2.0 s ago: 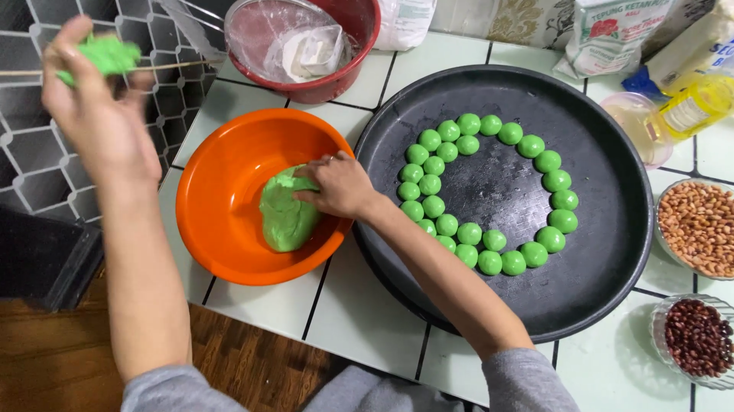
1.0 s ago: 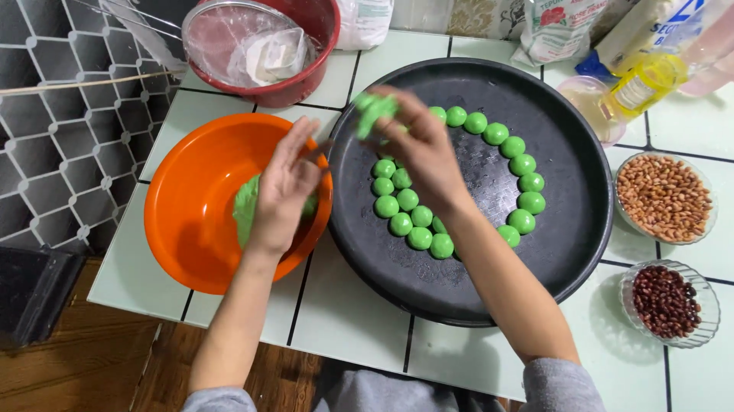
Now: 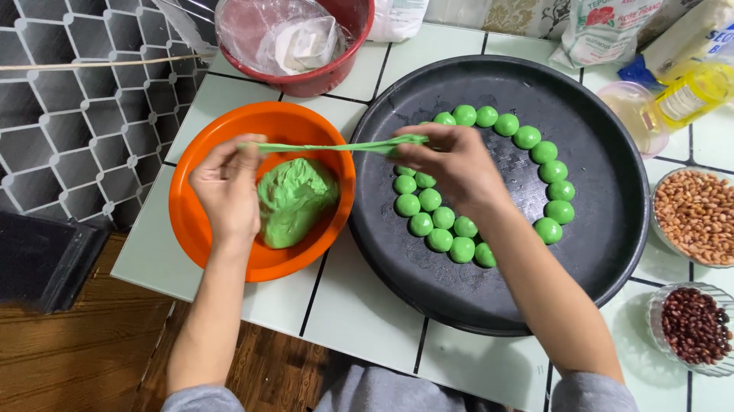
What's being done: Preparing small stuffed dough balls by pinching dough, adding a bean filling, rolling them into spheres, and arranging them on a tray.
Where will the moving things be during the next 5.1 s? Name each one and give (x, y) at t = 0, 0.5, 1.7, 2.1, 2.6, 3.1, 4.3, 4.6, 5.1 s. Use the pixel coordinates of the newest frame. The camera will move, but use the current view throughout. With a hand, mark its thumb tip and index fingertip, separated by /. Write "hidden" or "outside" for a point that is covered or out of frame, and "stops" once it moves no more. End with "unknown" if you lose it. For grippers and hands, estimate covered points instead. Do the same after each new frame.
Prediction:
small piece of green dough: (373, 147) (488, 168) (488, 184) (491, 173) (495, 180) (502, 175) stops
left hand: (255, 144)/(253, 137) (293, 196)/(289, 191) (464, 196)/(495, 163) (482, 211)/(485, 184) (499, 169)/(495, 171) (505, 128)/(532, 112) (479, 150)/(494, 117) (484, 157)/(508, 104) (405, 102)/(481, 74)
right hand: (396, 150)/(397, 132) (479, 191)/(478, 166) (486, 199)/(493, 165) (557, 153)/(562, 121) (597, 163)/(586, 150) (616, 125)/(613, 121) (487, 186)/(484, 161) (489, 172)/(492, 143) (436, 208)/(458, 144)

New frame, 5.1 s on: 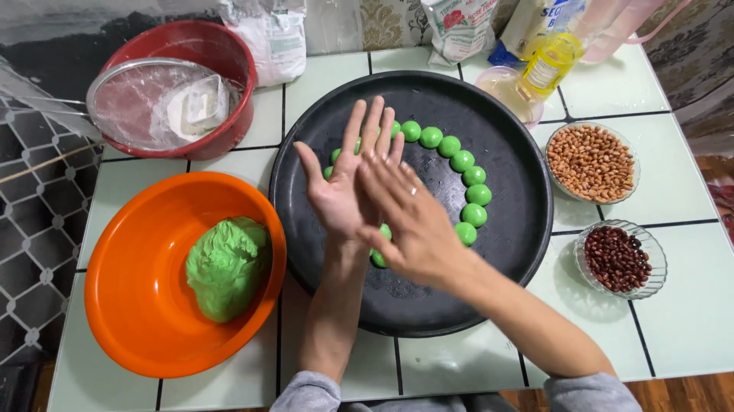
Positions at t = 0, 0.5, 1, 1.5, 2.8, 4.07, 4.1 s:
left hand: (294, 146)/(359, 99) (344, 145)/(376, 102) (355, 170)/(414, 113) (314, 176)/(384, 103) (314, 137)/(357, 114) (302, 143)/(347, 109) (301, 143)/(343, 110)
right hand: (354, 237)/(357, 170) (349, 201)/(356, 154) (390, 176)/(379, 138) (432, 145)/(436, 95) (398, 176)/(373, 166) (418, 184)/(410, 183) (418, 177)/(407, 174)

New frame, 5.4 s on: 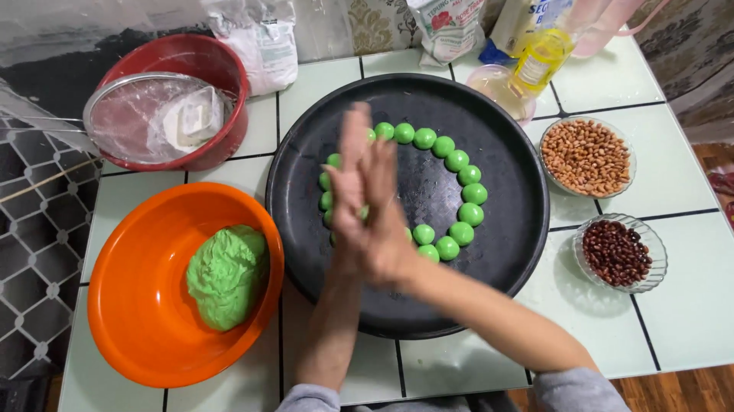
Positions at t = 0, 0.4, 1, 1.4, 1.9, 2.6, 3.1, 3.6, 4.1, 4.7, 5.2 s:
small piece of green dough: (362, 212) (381, 194) (406, 171) (375, 180) (342, 189) (361, 200) (372, 198) (360, 187) (370, 183) (366, 199) (356, 194)
left hand: (326, 173)/(349, 123) (302, 186)/(310, 145) (401, 173)/(410, 139) (313, 164)/(339, 124) (302, 158)/(340, 141) (343, 163)/(392, 146) (349, 162)/(397, 138) (317, 158)/(365, 123) (354, 154)/(368, 131) (384, 173)/(394, 171) (352, 160)/(363, 158)
right hand: (361, 234)/(382, 149) (353, 236)/(340, 162) (502, 88)/(449, 26) (416, 199)/(350, 148) (394, 189)/(393, 157) (404, 172)/(411, 144) (400, 174)/(411, 142) (383, 193)/(369, 177) (368, 198)/(385, 140) (390, 177)/(414, 132) (462, 145)/(423, 137)

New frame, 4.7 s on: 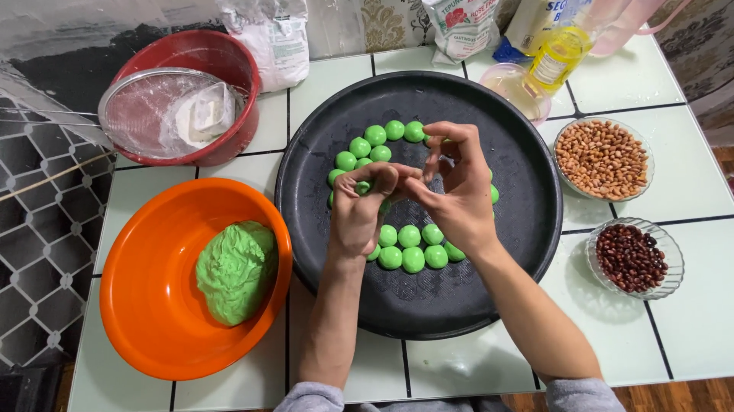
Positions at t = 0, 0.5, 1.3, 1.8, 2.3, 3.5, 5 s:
small piece of green dough: (376, 197) (367, 191) (360, 194) (362, 200) (364, 179) hidden hidden
left hand: (395, 171)/(405, 169) (363, 157)/(374, 155) (409, 170)/(398, 168) (410, 169)/(407, 171) (301, 158)/(356, 174) (333, 144)/(364, 106) (338, 190)/(393, 120)
right hand: (401, 174)/(427, 129) (477, 143)/(436, 134) (411, 178)/(415, 154) (420, 168)/(418, 161) (386, 189)/(376, 177) (392, 209)/(380, 138) (444, 153)/(454, 80)

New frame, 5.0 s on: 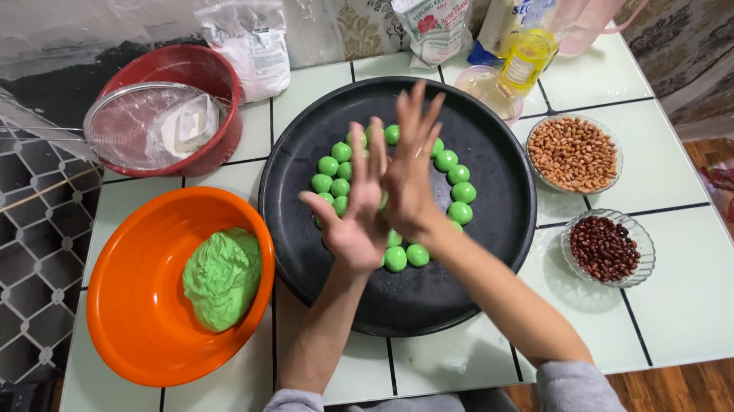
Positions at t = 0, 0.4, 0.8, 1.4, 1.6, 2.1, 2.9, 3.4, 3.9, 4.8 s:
small piece of green dough: hidden (376, 209) (368, 221) (382, 224) (355, 209) (363, 198) (376, 182) (376, 182) (381, 181) (387, 180)
left hand: (306, 194)/(359, 126) (332, 185)/(374, 140) (305, 191)/(378, 176) (322, 179)/(387, 186) (284, 166)/(359, 136) (276, 148)/(329, 114) (275, 147)/(312, 122) (266, 156)/(313, 118) (293, 155)/(350, 120) (268, 154)/(315, 120)
right hand: (402, 155)/(409, 86) (410, 155)/(408, 91) (372, 182)/(364, 172) (366, 189)/(344, 177) (370, 205)/(339, 189) (388, 209)/(376, 180) (475, 106)/(483, 91) (392, 205)/(370, 161) (336, 256)/(324, 199) (390, 186)/(380, 175)

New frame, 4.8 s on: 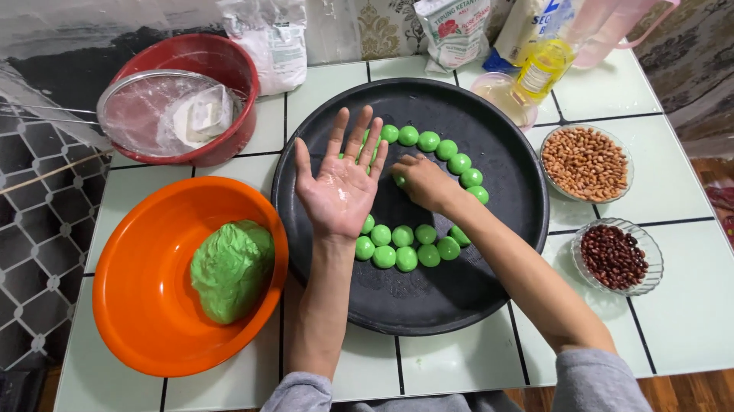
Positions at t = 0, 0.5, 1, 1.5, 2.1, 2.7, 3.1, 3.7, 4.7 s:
small piece of green dough: (400, 179) (348, 186) hidden hidden (350, 206) (365, 196) (376, 218) (402, 198) (384, 145)
left hand: (294, 142)/(342, 111) (318, 134)/(343, 112) (335, 149)/(365, 111) (333, 166)/(379, 128) (293, 159)/(314, 105) (314, 150)/(356, 113) (323, 154)/(370, 110) (324, 156)/(362, 112) (315, 144)/(353, 117)
right hand: (403, 184)/(394, 173) (361, 219)/(351, 161) (370, 166)/(358, 102) (342, 154)/(366, 97) (359, 232)/(344, 150) (407, 151)/(386, 79) (350, 143)/(362, 88) (394, 107)/(380, 81) (382, 160)/(381, 138)

